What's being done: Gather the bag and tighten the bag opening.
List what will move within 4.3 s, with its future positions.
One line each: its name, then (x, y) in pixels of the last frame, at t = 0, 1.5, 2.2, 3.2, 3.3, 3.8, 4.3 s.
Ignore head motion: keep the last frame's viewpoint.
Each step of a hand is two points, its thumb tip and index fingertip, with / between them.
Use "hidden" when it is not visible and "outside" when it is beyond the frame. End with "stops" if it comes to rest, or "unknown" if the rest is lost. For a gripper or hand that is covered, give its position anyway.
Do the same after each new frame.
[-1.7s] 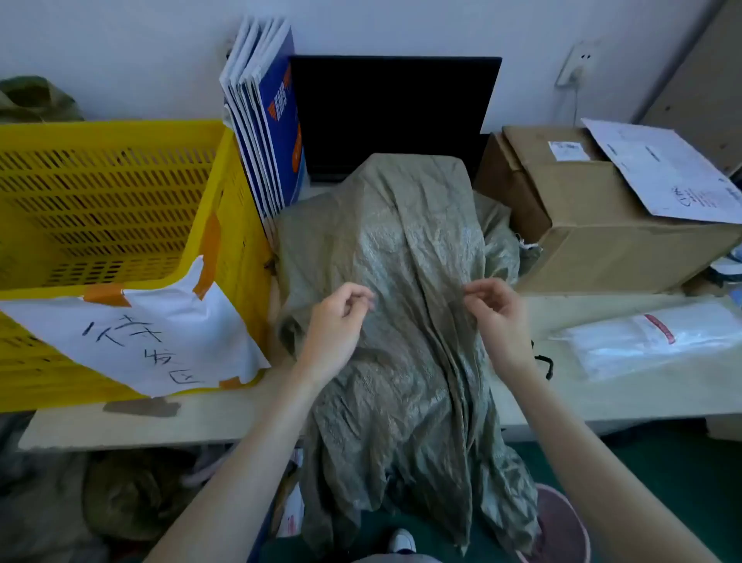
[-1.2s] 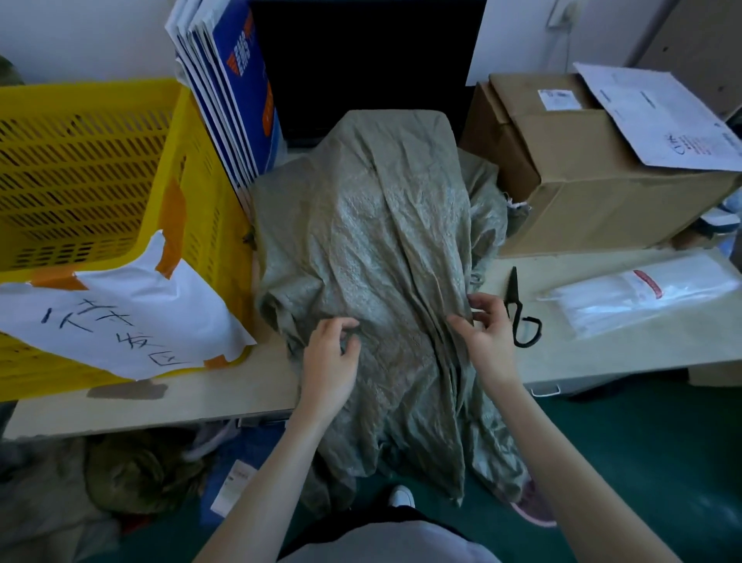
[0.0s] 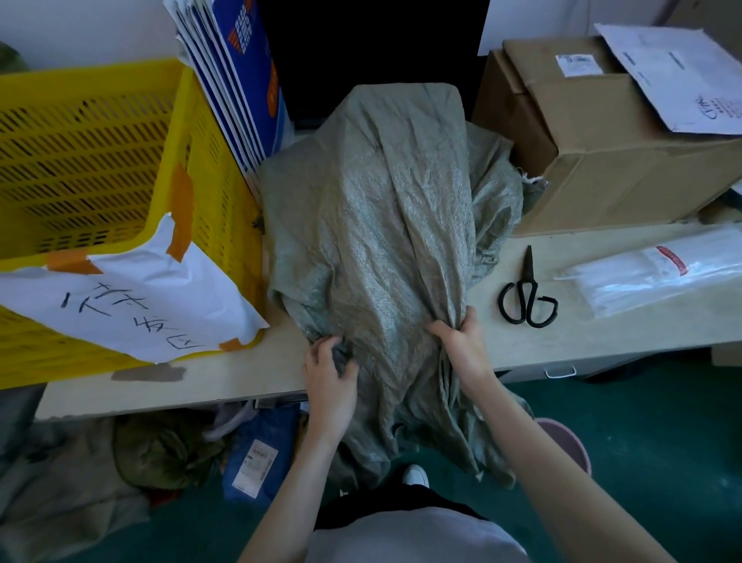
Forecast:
left hand: (352, 358)/(342, 337) (373, 316)/(376, 334) (400, 309)/(390, 326) (419, 327)/(404, 342) (420, 332)/(403, 346) (400, 312)/(410, 317) (405, 323)/(402, 323)
right hand: (426, 322)/(439, 310) (452, 309)/(453, 297) (426, 325)/(426, 315) (431, 340)/(442, 323) (425, 342)/(433, 324) (432, 348)/(446, 328) (440, 348)/(448, 336)

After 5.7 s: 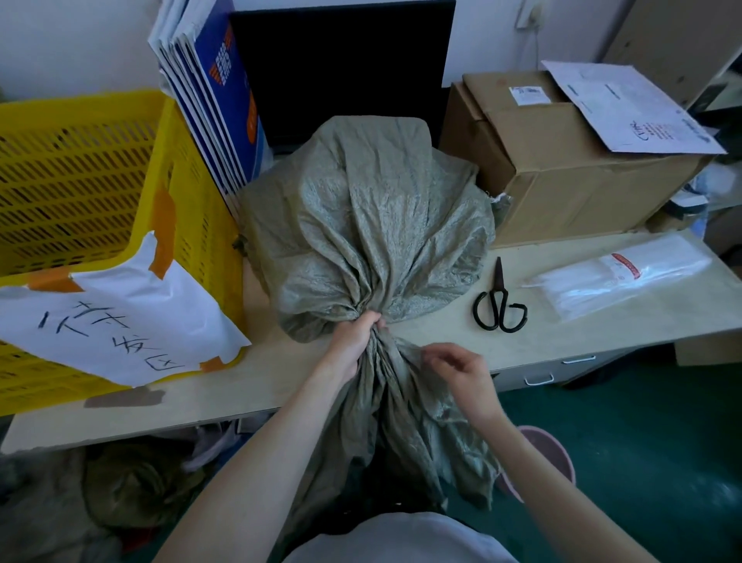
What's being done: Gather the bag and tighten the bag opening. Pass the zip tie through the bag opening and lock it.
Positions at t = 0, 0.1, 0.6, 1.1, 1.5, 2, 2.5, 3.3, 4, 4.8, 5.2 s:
gray-green woven sack: (373, 284) (374, 285) (375, 281) (380, 275) (379, 274) (376, 279) (367, 285) (364, 292) (363, 296) (372, 294) (368, 292)
white zip tie: hidden hidden hidden hidden hidden (525, 278) (446, 248) (406, 255) (396, 257) (331, 316) (369, 323)
left hand: (381, 319)/(383, 330) (382, 316)/(382, 328) (390, 298)/(380, 312) (395, 297)/(382, 307) (397, 294)/(384, 304) (389, 301)/(377, 305) (372, 315)/(358, 323) (379, 326)/(363, 310) (380, 326)/(376, 329) (377, 317)/(378, 321) (367, 325)/(361, 321)
right hand: (432, 363)/(421, 351) (451, 347)/(443, 338) (514, 293)/(503, 283) (529, 296)/(515, 283) (520, 288)/(515, 286) (468, 307)/(460, 303) (418, 245)/(411, 240) (448, 183)/(464, 176) (455, 208)/(464, 191) (407, 324)/(408, 332) (456, 311)/(472, 314)

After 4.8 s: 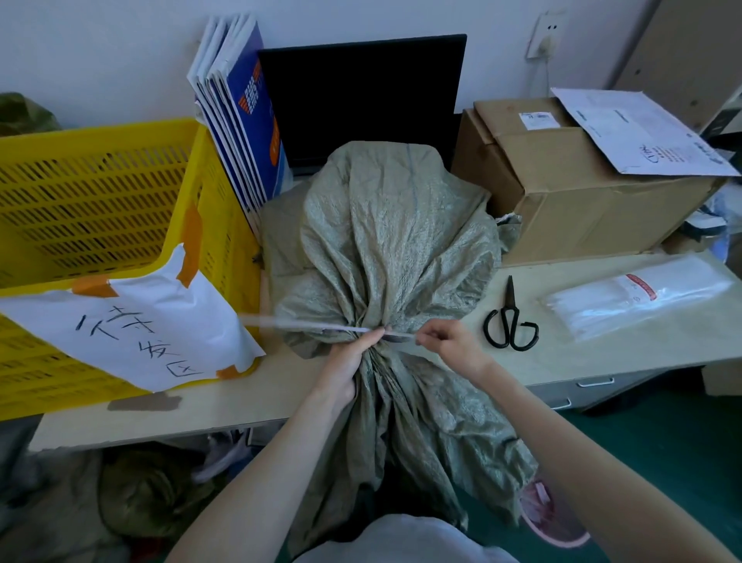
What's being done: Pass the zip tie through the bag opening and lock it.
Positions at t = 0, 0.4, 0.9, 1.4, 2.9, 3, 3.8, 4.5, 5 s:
white zip tie: (342, 329) (379, 336) (420, 338) (412, 354) (407, 358) (397, 352) (328, 349) (392, 333) (355, 315)
left hand: (387, 330)/(388, 334) (377, 338)/(372, 334) (378, 331)/(370, 324) (383, 327)/(368, 328) (384, 326)/(376, 324) (382, 326)/(374, 323) (362, 338)/(357, 328) (319, 338)/(330, 346) (342, 335)/(356, 345)
right hand: (416, 339)/(417, 346) (465, 327)/(480, 330) (492, 314)/(499, 331) (454, 348)/(460, 357) (435, 353)/(428, 357) (425, 347)/(417, 353) (421, 323)/(419, 329) (409, 310)/(406, 312) (413, 313)/(410, 313)

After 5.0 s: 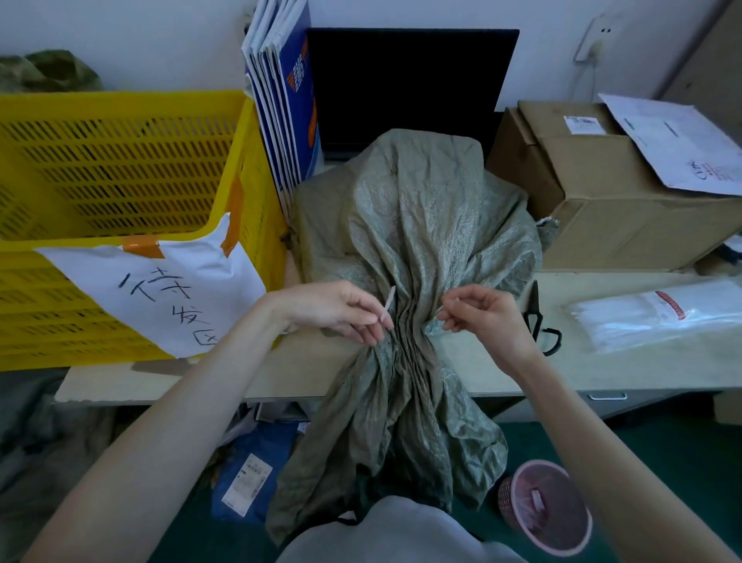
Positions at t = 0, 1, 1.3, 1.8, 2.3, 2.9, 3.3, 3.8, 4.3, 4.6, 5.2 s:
white zip tie: (388, 302) (400, 303) (392, 301) (409, 315) stops
left hand: (376, 320)/(387, 331) (382, 299)/(377, 324) (372, 302)/(368, 324) (386, 309)/(379, 333) stops
right hand: (446, 305)/(443, 305) (443, 307)/(433, 310) (450, 315)/(442, 311) (442, 321)/(437, 323) (443, 324)/(437, 324) (440, 321)/(436, 324) (442, 321)/(438, 323) (446, 321)/(441, 323) stops

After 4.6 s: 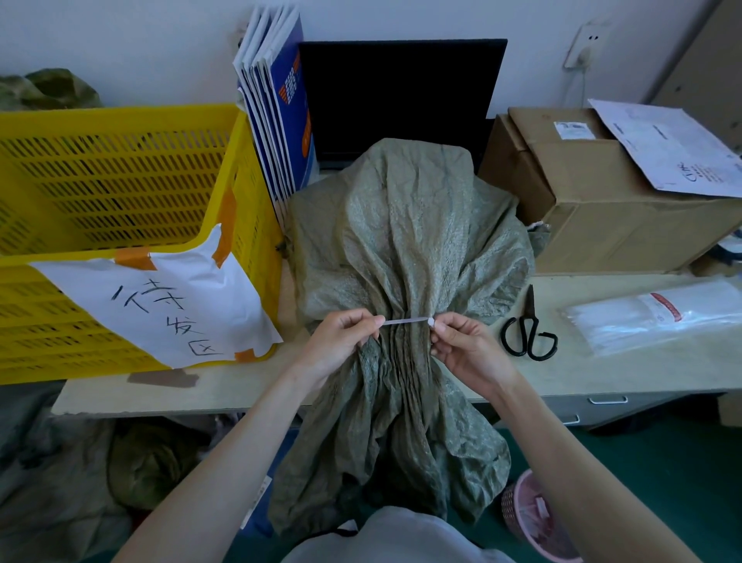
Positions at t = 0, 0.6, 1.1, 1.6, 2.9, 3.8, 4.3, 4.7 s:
white zip tie: (405, 320) (405, 324) (406, 325) (410, 318) (422, 320) (435, 320) (444, 307) (445, 306)
left hand: (382, 317)/(375, 341) (382, 319)/(374, 344) (390, 318)/(381, 342) (394, 313)/(389, 336) (393, 334)/(394, 333) (412, 332)/(410, 331) (401, 334)/(400, 332) (393, 336)/(394, 329)
right hand: (436, 329)/(433, 331) (438, 330)/(435, 333) (427, 329)/(425, 332) (425, 331)/(430, 327) (473, 302)/(480, 317) (443, 305)/(448, 338) (466, 284)/(472, 319) (449, 297)/(455, 329)

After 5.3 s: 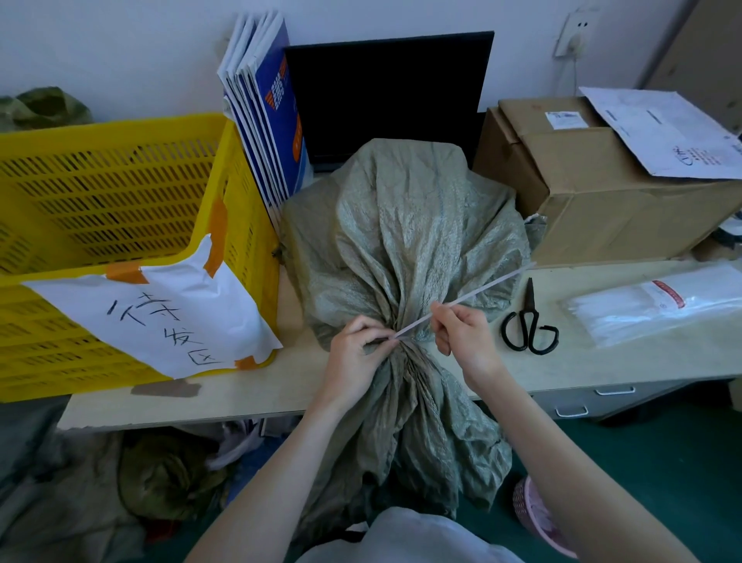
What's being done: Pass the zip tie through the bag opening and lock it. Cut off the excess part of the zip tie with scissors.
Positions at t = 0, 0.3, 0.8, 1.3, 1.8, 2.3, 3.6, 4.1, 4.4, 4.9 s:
white zip tie: (445, 305) (444, 304) (436, 292) (321, 327) (318, 331) (318, 332) (299, 341) (293, 346) (304, 351) (307, 358)
black scissors: (529, 320) (529, 320) (529, 320) (529, 320) (530, 328) (533, 344) (418, 379) (394, 401) (390, 391) (386, 392)
left hand: (397, 338)/(397, 330) (396, 339)/(396, 328) (394, 336)/(393, 333) (357, 338)/(363, 340) (361, 341)/(367, 341) (362, 340)/(366, 342) (319, 337)/(326, 336) (300, 342)/(309, 343) (302, 348)/(312, 355) (301, 355)/(314, 363)
right hand: (432, 304)/(439, 333) (433, 300)/(441, 330) (425, 295)/(435, 318) (490, 343)/(493, 333) (511, 350)/(518, 354) (521, 355)/(543, 342) (419, 356)/(410, 395) (393, 377)/(394, 434) (388, 363)/(388, 417) (377, 372)/(393, 418)

